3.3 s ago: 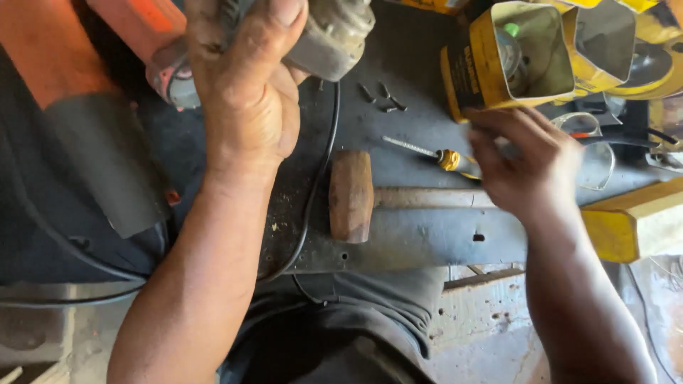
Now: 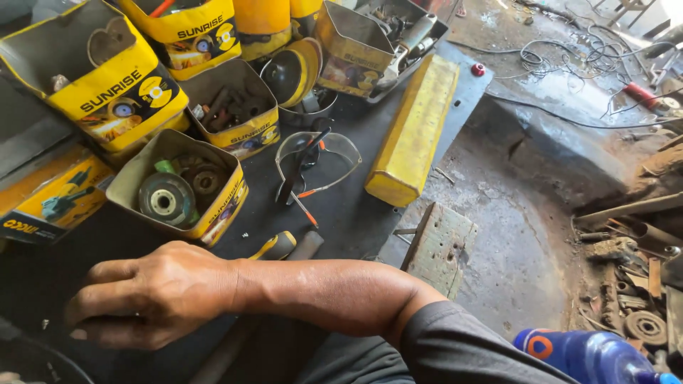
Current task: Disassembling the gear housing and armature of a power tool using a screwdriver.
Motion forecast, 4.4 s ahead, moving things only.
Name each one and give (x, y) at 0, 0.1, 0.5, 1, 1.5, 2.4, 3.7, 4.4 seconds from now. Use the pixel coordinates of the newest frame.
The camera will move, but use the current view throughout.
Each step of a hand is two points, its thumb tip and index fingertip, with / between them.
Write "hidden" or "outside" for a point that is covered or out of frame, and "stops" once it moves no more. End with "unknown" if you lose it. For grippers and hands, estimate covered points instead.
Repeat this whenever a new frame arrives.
long dark screw: hidden hidden hidden (90, 326) (82, 352) outside (80, 307) (112, 341)
right hand: (81, 334)/(66, 322) (82, 340)/(63, 330) (110, 281)/(115, 278) (104, 315)/(96, 310) (103, 341)/(87, 336) (83, 375)/(68, 376) (99, 304)/(93, 298) (127, 324)/(111, 333)

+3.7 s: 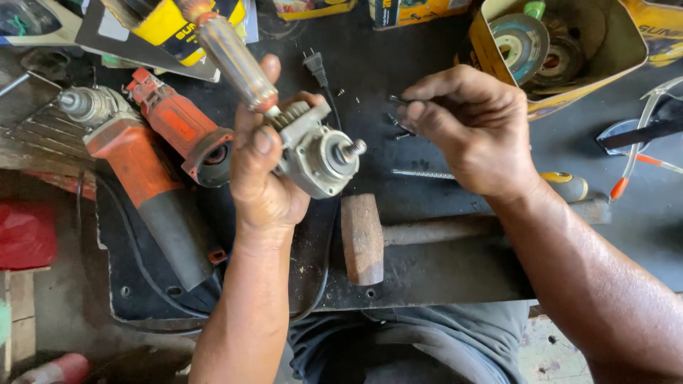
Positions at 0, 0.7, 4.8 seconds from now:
metal gear housing with armature: (293, 130) (223, 118) hidden
long dark screw: (398, 100) (368, 147) hidden
left hand: (271, 138)/(272, 74) (177, 132)/(193, 74) unknown
right hand: (410, 108)/(411, 100) (393, 141)/(381, 138) (393, 152)/(396, 153)

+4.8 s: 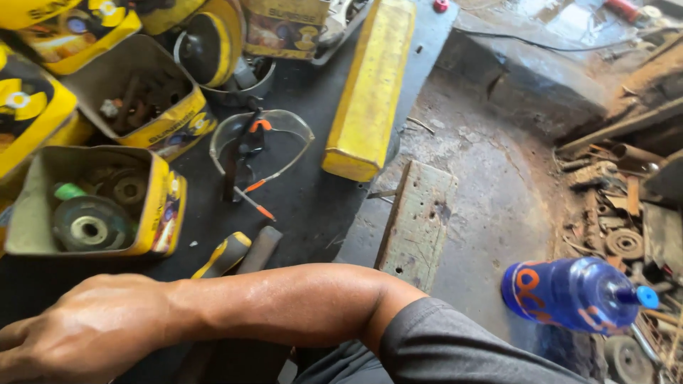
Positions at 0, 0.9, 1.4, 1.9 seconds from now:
right hand: (101, 337)/(115, 327) (98, 341)/(78, 354) outside (6, 351)/outside

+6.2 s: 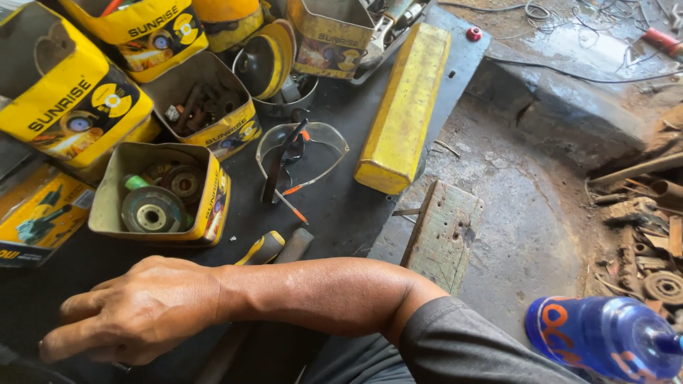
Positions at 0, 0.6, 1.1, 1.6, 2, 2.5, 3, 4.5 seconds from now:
small dark screw: hidden hidden hidden hidden (46, 363) (52, 381) (62, 368) hidden
right hand: (103, 347)/(48, 353) (82, 363)/(37, 349) (77, 348)/(37, 349) (108, 318)/(85, 323) (64, 358)/(55, 349) (63, 374)/(59, 368) (78, 363)/(69, 358) outside/(68, 377)

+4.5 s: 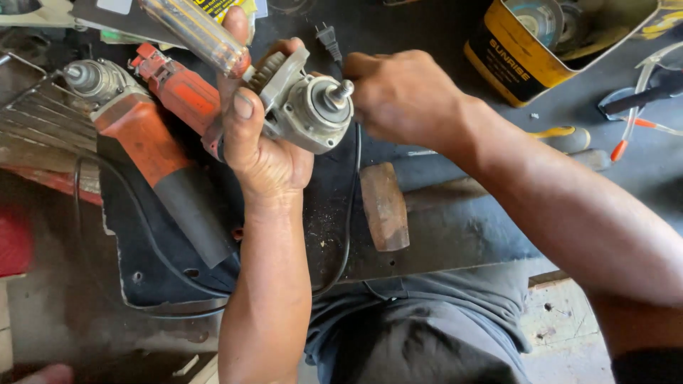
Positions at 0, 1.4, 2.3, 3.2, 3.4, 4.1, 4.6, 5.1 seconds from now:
metal gear housing with armature: (275, 85) (267, 79) (279, 57) (310, 85) (313, 87) (312, 99) (294, 96) (299, 100)
small dark screw: hidden hidden hidden hidden (441, 96) (469, 78) hidden hidden
left hand: (249, 100)/(237, 23) (235, 96)/(234, 60) (256, 99)/(244, 45) (283, 99)/(282, 56) (292, 98)/(285, 33) (267, 106)/(305, 38) (252, 106)/(273, 26) (260, 120)/(275, 34)
right hand: (357, 102)/(369, 102) (418, 82)/(426, 83) (414, 73)/(419, 71) (437, 101)/(445, 75) (446, 103)/(463, 51) (473, 79)/(515, 6) (444, 107)/(438, 88) (414, 95)/(420, 112)

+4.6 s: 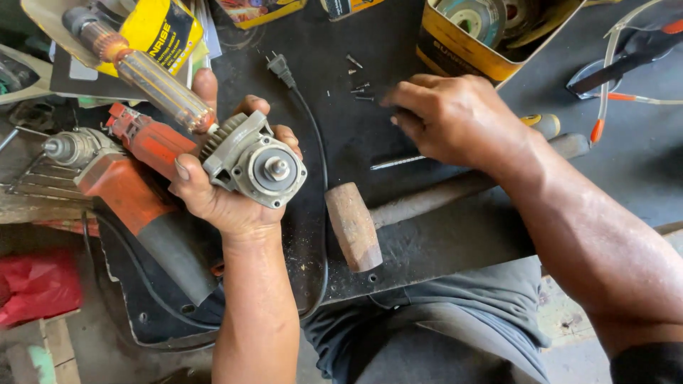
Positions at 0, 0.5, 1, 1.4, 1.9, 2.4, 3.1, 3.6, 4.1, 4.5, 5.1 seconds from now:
metal gear housing with armature: (233, 141) (236, 145) (247, 144) (245, 141) (248, 137) (253, 138) (253, 145) (265, 162) (271, 156) (273, 155) (280, 155)
small dark screw: hidden hidden hidden hidden (351, 65) (368, 54) (358, 93) (325, 147) (313, 155) (316, 153) (325, 148)
left hand: (184, 164)/(204, 78) (189, 179)/(206, 85) (211, 168)/(219, 91) (204, 160)/(213, 81) (214, 153)/(218, 78) (218, 154)/(225, 78) (217, 158)/(233, 77) (231, 179)/(253, 89) (247, 179)/(254, 85) (259, 184)/(254, 88) (283, 186)/(259, 88)
right hand: (397, 117)/(387, 101) (377, 104)/(386, 119) (364, 112)/(376, 115) (373, 86)/(373, 88) (367, 66)/(369, 59) (381, 56)/(386, 56) (362, 97)/(373, 83) (336, 157)/(334, 137) (325, 166)/(325, 159) (324, 160)/(324, 150) (328, 156)/(332, 151)

